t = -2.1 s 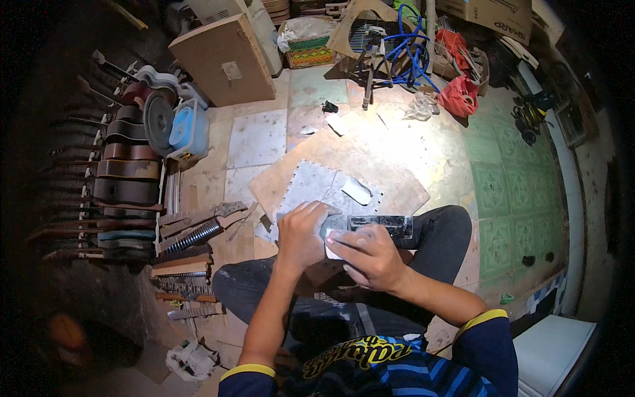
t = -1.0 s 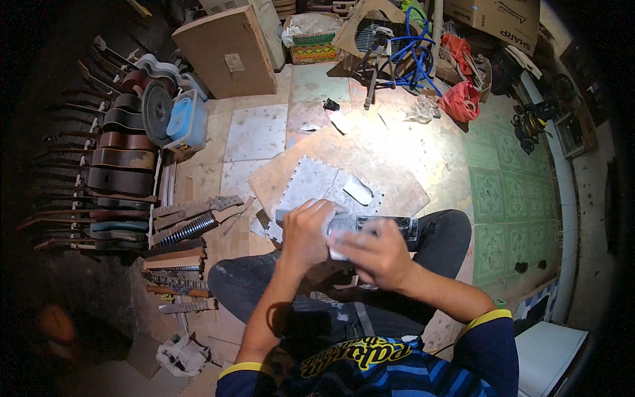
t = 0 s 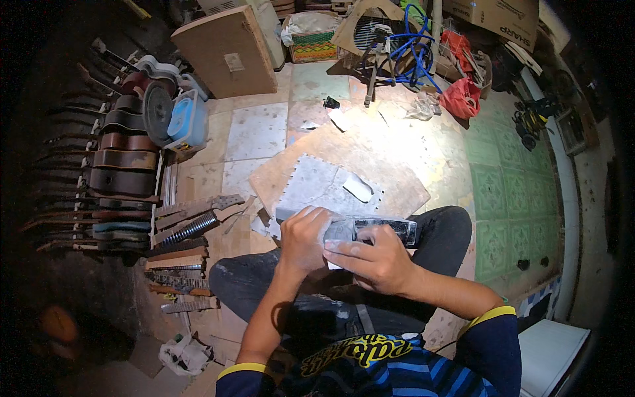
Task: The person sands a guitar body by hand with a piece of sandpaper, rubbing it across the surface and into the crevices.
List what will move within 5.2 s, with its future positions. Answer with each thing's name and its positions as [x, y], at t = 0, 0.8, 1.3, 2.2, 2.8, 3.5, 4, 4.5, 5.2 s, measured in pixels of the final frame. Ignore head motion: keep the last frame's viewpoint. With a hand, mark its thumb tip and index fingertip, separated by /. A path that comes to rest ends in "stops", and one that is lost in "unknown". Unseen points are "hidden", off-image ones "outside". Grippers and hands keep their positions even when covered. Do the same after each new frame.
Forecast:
black and grey guitar body: [349, 228] [344, 220] [330, 228] [355, 220] [355, 220] [358, 213] [388, 217] [350, 215] [347, 219]
folded white sandpaper: [333, 256] [344, 239] [341, 225] [340, 236] [339, 240] [334, 222] [331, 213] [369, 243] [391, 241]
left hand: [341, 236]/[332, 220] [342, 231]/[336, 218] [338, 226]/[335, 215] [338, 221]/[334, 209] [337, 217]/[333, 206] [338, 217]/[333, 206] [335, 214]/[333, 202] [342, 219]/[334, 201] [333, 208]/[330, 206]
right hand: [353, 264]/[331, 248] [356, 255]/[337, 239] [353, 249]/[336, 226] [352, 249]/[336, 225] [352, 248]/[336, 224] [350, 243]/[335, 220] [349, 235]/[335, 212] [381, 257]/[368, 238] [396, 264]/[389, 239]

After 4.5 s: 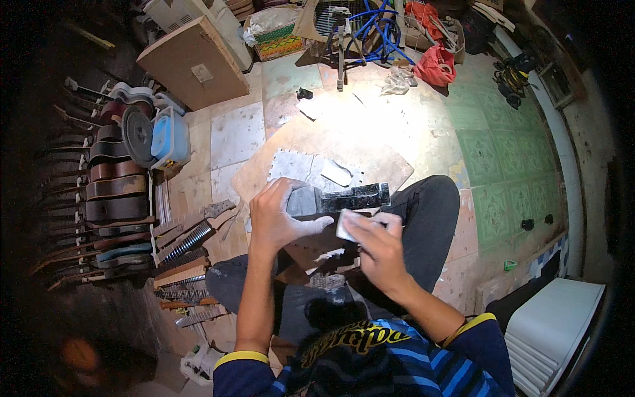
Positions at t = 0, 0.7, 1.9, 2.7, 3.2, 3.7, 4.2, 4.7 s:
black and grey guitar body: [327, 201] [324, 206] [328, 220] [325, 200] stops
folded white sandpaper: [346, 226] [369, 221] hidden hidden hidden hidden hidden hidden
reddish-grey sandpaper sheet: hidden hidden [350, 207] [316, 155] [312, 169] [328, 182] [333, 188] [352, 220]
grey sanding block: hidden hidden hidden hidden [367, 189] [333, 168] [339, 184] [352, 223]
left hand: [315, 207]/[303, 190] [301, 197]/[301, 196] [311, 198]/[320, 184] [296, 158]/[283, 145] [291, 174]/[273, 156] [317, 185]/[309, 167] [324, 190]/[313, 173] [341, 219]/[314, 177]
right hand: [362, 239]/[343, 222] [380, 244]/[366, 219] [355, 231]/[344, 211] [335, 229]/[340, 218] [340, 206]/[368, 171] [317, 210]/[333, 146] [347, 186]/[333, 155] [382, 210]/[328, 186]

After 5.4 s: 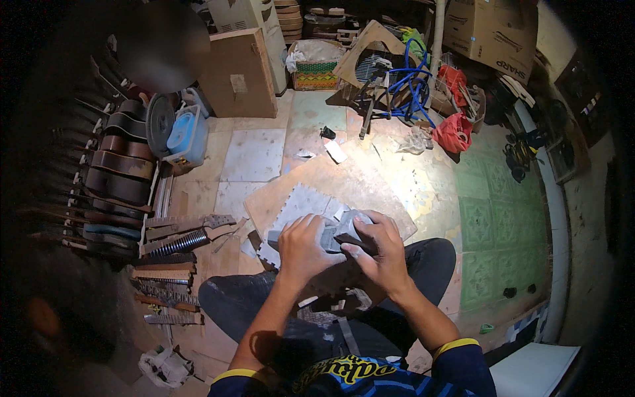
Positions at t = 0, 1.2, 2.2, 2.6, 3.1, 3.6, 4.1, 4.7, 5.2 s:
black and grey guitar body: [328, 238] [335, 251] [329, 247] [343, 253] [343, 253] [341, 256] [342, 256] [327, 251] [324, 251]
reddish-grey sandpaper sheet: [349, 226] [343, 265] [341, 251] [377, 226] [385, 235] [384, 240] [386, 238] [346, 238] [345, 260]
grey sanding block: [349, 229] [343, 266] [341, 253] [375, 228] [384, 237] [382, 242] [386, 240] [345, 241] [345, 262]
left hand: [342, 248]/[328, 227] [340, 252]/[324, 239] [335, 248]/[323, 238] [337, 257]/[325, 241] [321, 242]/[323, 241] [322, 249]/[323, 244] [339, 263]/[323, 245] [333, 251]/[325, 238] [340, 259]/[324, 242]
right hand: [347, 252]/[355, 223] [341, 284]/[339, 259] [338, 272]/[343, 246] [365, 235]/[379, 211] [374, 243]/[392, 221] [372, 248]/[391, 226] [375, 246]/[393, 223] [351, 267]/[335, 246] [348, 277]/[346, 253]

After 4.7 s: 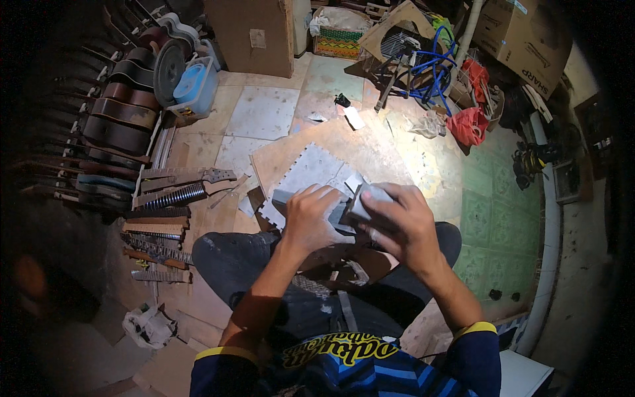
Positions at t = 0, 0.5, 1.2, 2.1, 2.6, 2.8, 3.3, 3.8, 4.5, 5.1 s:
black and grey guitar body: [340, 216] [338, 216] [339, 219] [336, 223] [353, 224] [358, 220] [354, 220] [354, 220] [348, 224] [350, 226]
reddish-grey sandpaper sheet: [370, 204] [363, 228] [361, 236] [369, 216] [404, 196] [402, 202] [398, 202] [397, 201] [393, 206] [393, 208]
grey sanding block: [368, 206] [363, 230] [361, 238] [368, 217] [403, 197] [401, 203] [397, 203] [396, 202] [392, 207] [392, 210]
left hand: [348, 217]/[342, 202] [354, 227]/[340, 207] [341, 223]/[337, 210] [343, 225]/[335, 209] [351, 232]/[333, 209] [349, 215]/[337, 205] [339, 210]/[335, 205] [344, 212]/[337, 206] [332, 212]/[325, 209] [334, 223]/[331, 213]
right hand: [369, 236]/[359, 210] [363, 247]/[367, 220] [356, 255]/[363, 233] [357, 253]/[359, 229] [391, 209]/[414, 187] [388, 211]/[410, 192] [384, 210]/[408, 191] [382, 210]/[407, 191] [380, 216]/[405, 196] [378, 218]/[404, 199]

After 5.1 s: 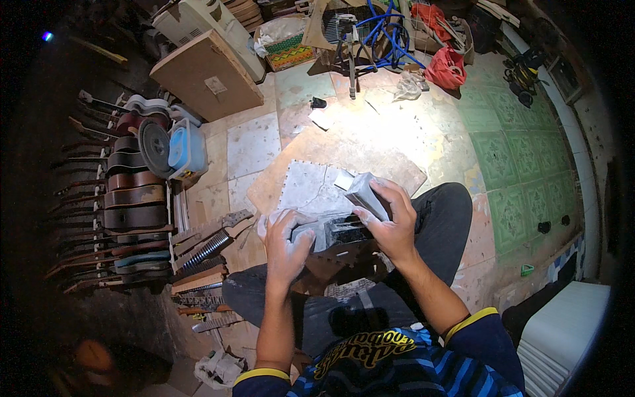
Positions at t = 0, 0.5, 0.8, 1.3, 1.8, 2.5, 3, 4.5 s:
black and grey guitar body: [330, 230] [330, 231] [330, 232] [322, 229] [313, 225] [322, 228] [325, 227] [335, 189]
reddish-grey sandpaper sheet: [367, 197] [369, 197] [369, 197] [346, 246] [335, 250] [335, 263] [385, 226] [362, 181]
grey sanding block: [366, 198] [368, 199] [368, 199] [346, 248] [335, 251] [336, 265] [383, 229] [362, 184]
left hand: [312, 234]/[310, 224] [308, 235]/[310, 225] [314, 235]/[312, 226] [298, 227]/[309, 225] [288, 233]/[318, 227] [319, 243]/[313, 231] [323, 239]/[311, 219] [324, 210]/[306, 175]
right hand: [357, 212]/[373, 184] [358, 212]/[374, 184] [359, 212]/[374, 184] [347, 270]/[342, 247] [340, 274]/[329, 254] [339, 281]/[329, 262] [376, 244]/[392, 215] [344, 196]/[362, 176]

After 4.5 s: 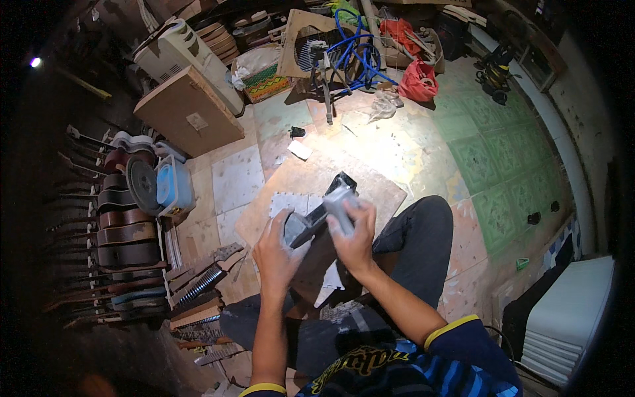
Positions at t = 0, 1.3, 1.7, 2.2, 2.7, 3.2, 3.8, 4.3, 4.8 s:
black and grey guitar body: [316, 218] [319, 222] [321, 225] [317, 228] [334, 245] [330, 253] [334, 243] stops
folded white sandpaper: hidden hidden hidden hidden hidden hidden [391, 238] [338, 266] [330, 266]
reddish-grey sandpaper sheet: [340, 208] [373, 218] [365, 244] [356, 243] hidden hidden hidden hidden hidden
grey sanding block: [340, 210] [373, 220] [367, 251] [357, 250] hidden hidden hidden hidden hidden
left hand: [307, 239]/[287, 208] [314, 243]/[287, 218] [313, 248]/[289, 223] [305, 254]/[285, 229] [344, 287]/[330, 257] [352, 294]/[342, 265] [339, 284]/[324, 256] [340, 282]/[325, 259] [338, 282]/[320, 263]
right hand: [325, 224]/[340, 204] [376, 219]/[382, 206] [378, 238]/[360, 232] [361, 238]/[355, 230] [356, 231]/[348, 228] [371, 225]/[364, 220] [383, 260]/[386, 240] [353, 294]/[337, 267] [347, 288]/[329, 266]

